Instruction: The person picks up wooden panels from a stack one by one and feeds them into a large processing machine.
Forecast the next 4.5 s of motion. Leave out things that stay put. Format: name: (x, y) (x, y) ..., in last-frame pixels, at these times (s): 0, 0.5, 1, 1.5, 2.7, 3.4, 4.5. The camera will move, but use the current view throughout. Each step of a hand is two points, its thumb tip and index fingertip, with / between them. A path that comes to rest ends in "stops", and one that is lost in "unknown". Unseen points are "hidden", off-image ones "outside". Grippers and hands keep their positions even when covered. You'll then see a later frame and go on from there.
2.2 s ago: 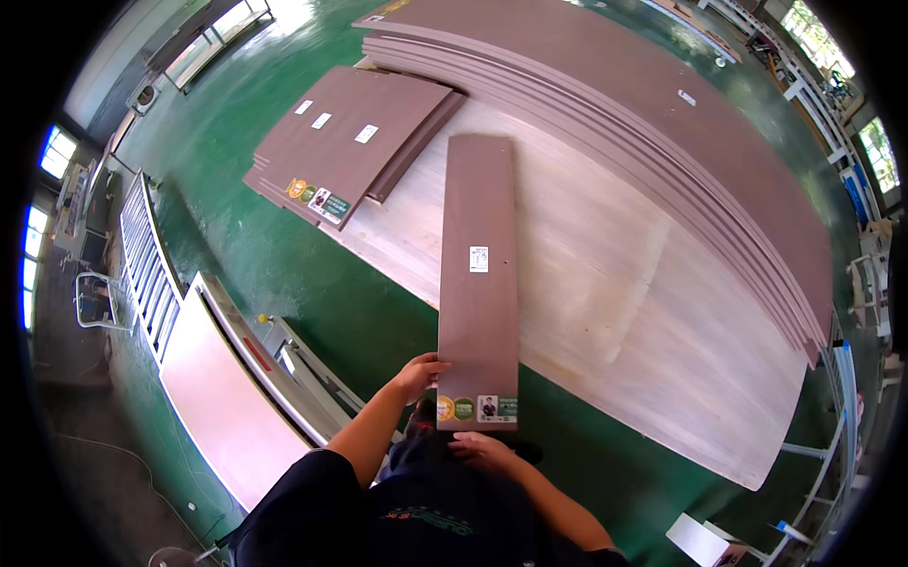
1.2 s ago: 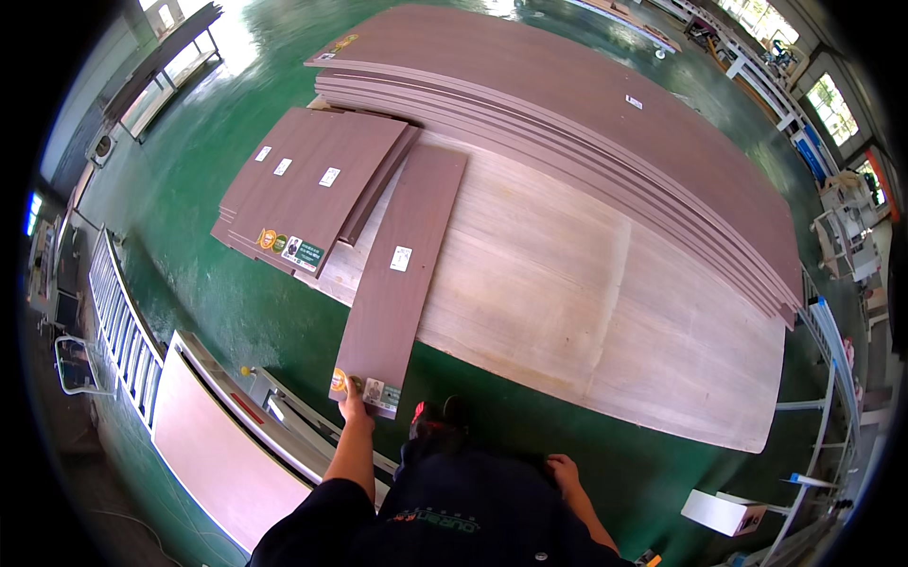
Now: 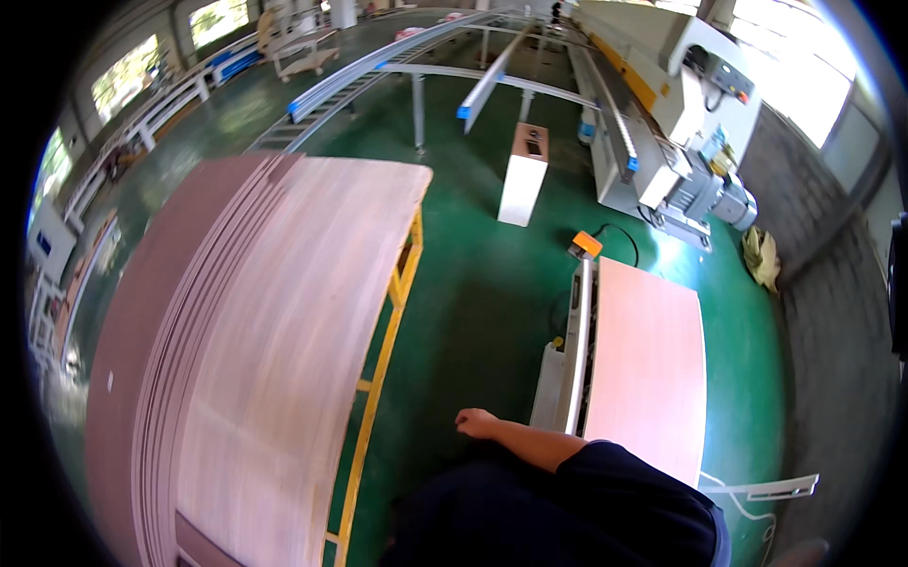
narrow brown panel with stickers: hidden (677, 125) (677, 125) (680, 125) (339, 282) (266, 512) (284, 547)
left hand: (355, 520)/(360, 523) (404, 418)/(403, 425) (440, 332)/(438, 337) (437, 370)/(431, 373) (440, 344)/(443, 338) (375, 488)/(364, 491) outside/(380, 559)
right hand: (459, 430)/(458, 423) (611, 316)/(603, 317) (676, 230)/(669, 237) (687, 212)/(684, 209) (509, 302)/(485, 292) (368, 483)/(358, 484) (494, 352)/(490, 352)

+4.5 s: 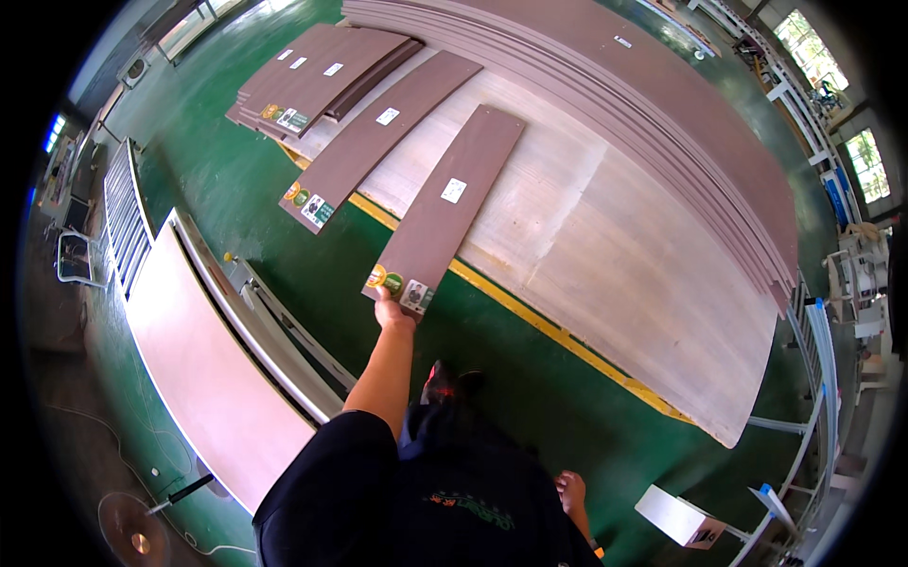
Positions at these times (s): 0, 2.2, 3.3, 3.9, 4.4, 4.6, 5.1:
narrow brown panel with stickers: (448, 201) hidden hidden hidden hidden (436, 139) (436, 139)
brown panel with white label: hidden outside outside outside outside outside (686, 458)
left hand: (373, 284)/(388, 282) (476, 310)/(472, 305) (554, 428)/(549, 422) (564, 433)/(560, 422) (519, 418)/(518, 412) (552, 441)/(548, 436) (588, 476)/(597, 458)
right hand: (560, 476)/(560, 470) (544, 557)/(543, 550) outside outside outside outside (617, 500)/(630, 461)

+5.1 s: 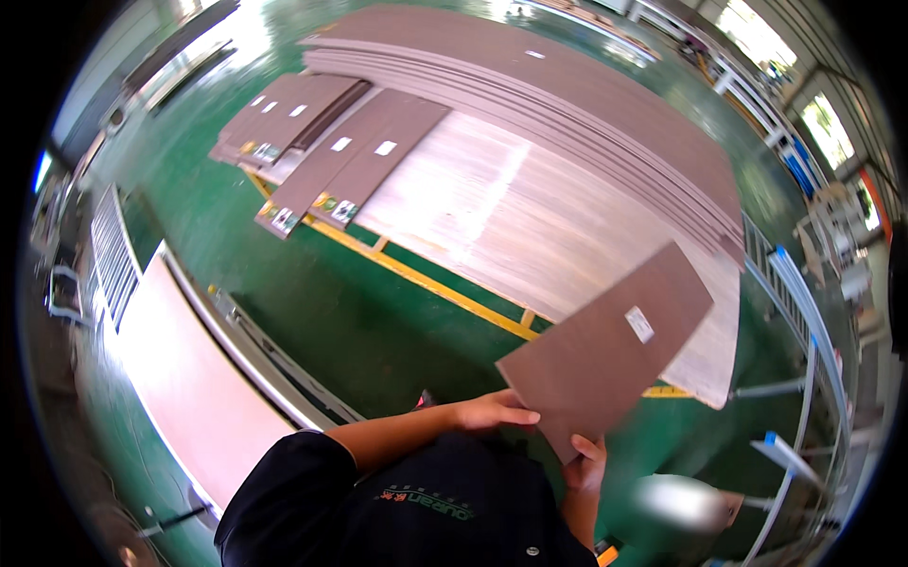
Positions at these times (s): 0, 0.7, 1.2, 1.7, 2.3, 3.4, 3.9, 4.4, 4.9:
brown panel with white label: (613, 347) (354, 167) (365, 132) (372, 137) (389, 141) stops
left hand: (536, 412)/(548, 401) (326, 256)/(333, 243) (336, 193)/(342, 190) (356, 218)/(341, 195) (379, 236)/(374, 218) (515, 376)/(507, 375) (521, 390)/(514, 398) (536, 414)/(530, 418) (548, 421)/(545, 427)
right hand: (577, 439)/(586, 403) (481, 341)/(478, 336) (472, 397)/(478, 397) (461, 379)/(468, 379) (492, 435)/(495, 434) outside outside outside outside

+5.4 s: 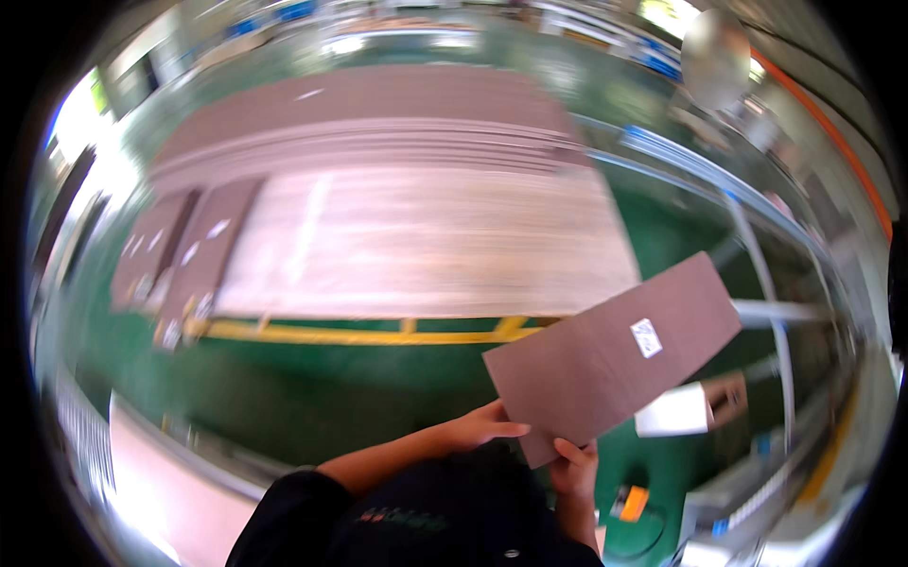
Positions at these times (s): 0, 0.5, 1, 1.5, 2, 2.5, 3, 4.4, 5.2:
long narrow brown panel with stickers: (187, 258) (187, 258) (187, 258) (187, 258) (187, 258) (187, 258) (187, 258) (182, 334) hidden
brown panel with white label: (617, 356) (268, 341) (158, 279) (164, 238) (180, 239) (182, 243) (182, 243) (183, 247) hidden
left hand: (525, 425)/(533, 399) (311, 437)/(312, 410) (162, 345)/(165, 333) (159, 290)/(163, 283) (179, 294)/(184, 295) (185, 297)/(185, 304) (188, 304)/(177, 311) (184, 374)/(193, 374) (274, 371)/(277, 377)
right hand: (562, 443)/(571, 410) (396, 403)/(383, 378) (401, 366)/(402, 359) (347, 405)/(357, 402) (333, 400)/(342, 398) (312, 377)/(320, 374) (242, 311)/(257, 293) (215, 297)/(234, 285) (406, 450)/(407, 452)

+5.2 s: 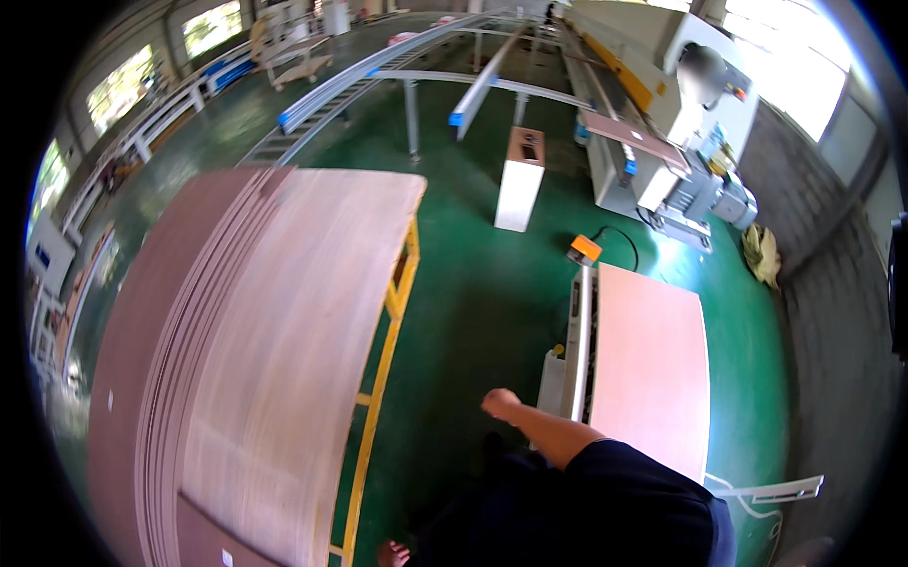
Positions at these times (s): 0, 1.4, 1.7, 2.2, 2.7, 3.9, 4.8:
brown panel with white label: (630, 137) (630, 137) (627, 135) (622, 134) (594, 124) (429, 154) (438, 158)
brown panel with white label: hidden (605, 57) (605, 57) (605, 57) (605, 57) (605, 57) (631, 114)
left hand: (383, 536)/(389, 535) (440, 331)/(440, 336) (457, 345)/(457, 350) (452, 270)/(452, 278) (477, 158)/(475, 165) (396, 191)/(398, 192) (409, 195)/(411, 201)
right hand: (484, 407)/(485, 408) (596, 157)/(590, 164) (604, 152)/(596, 154) (601, 161)/(601, 157) (574, 181)/(572, 173) (586, 145)/(581, 150) (600, 153)/(605, 156)

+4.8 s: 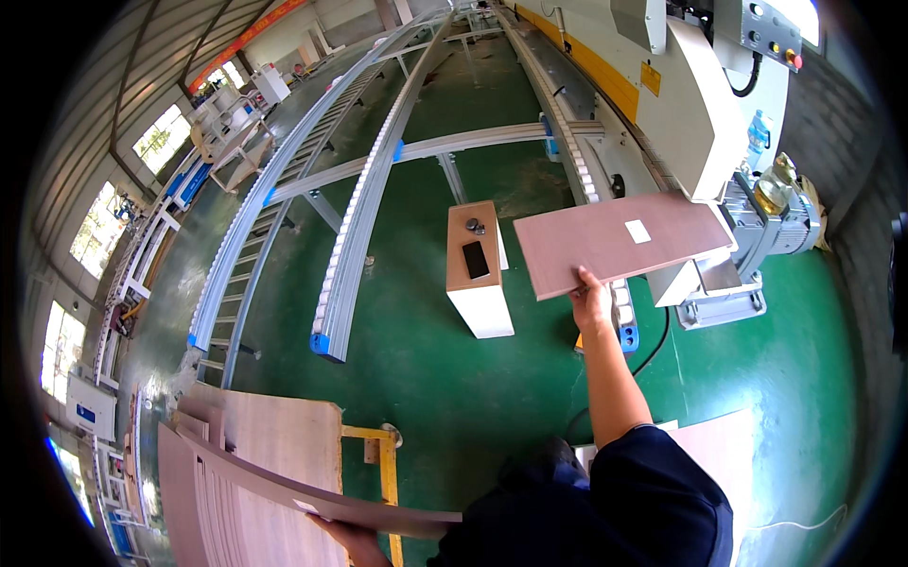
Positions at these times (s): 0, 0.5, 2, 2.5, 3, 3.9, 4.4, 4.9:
brown panel with white label: (302, 499) (324, 468) outside hidden hidden hidden hidden hidden
brown panel with white label: (624, 241) (472, 416) outside hidden hidden hidden hidden hidden
left hand: (309, 518)/(322, 495) (317, 488)/(333, 470) outside outside unknown
right hand: (581, 272)/(592, 263) (567, 400)/(569, 361) outside outside outside unknown

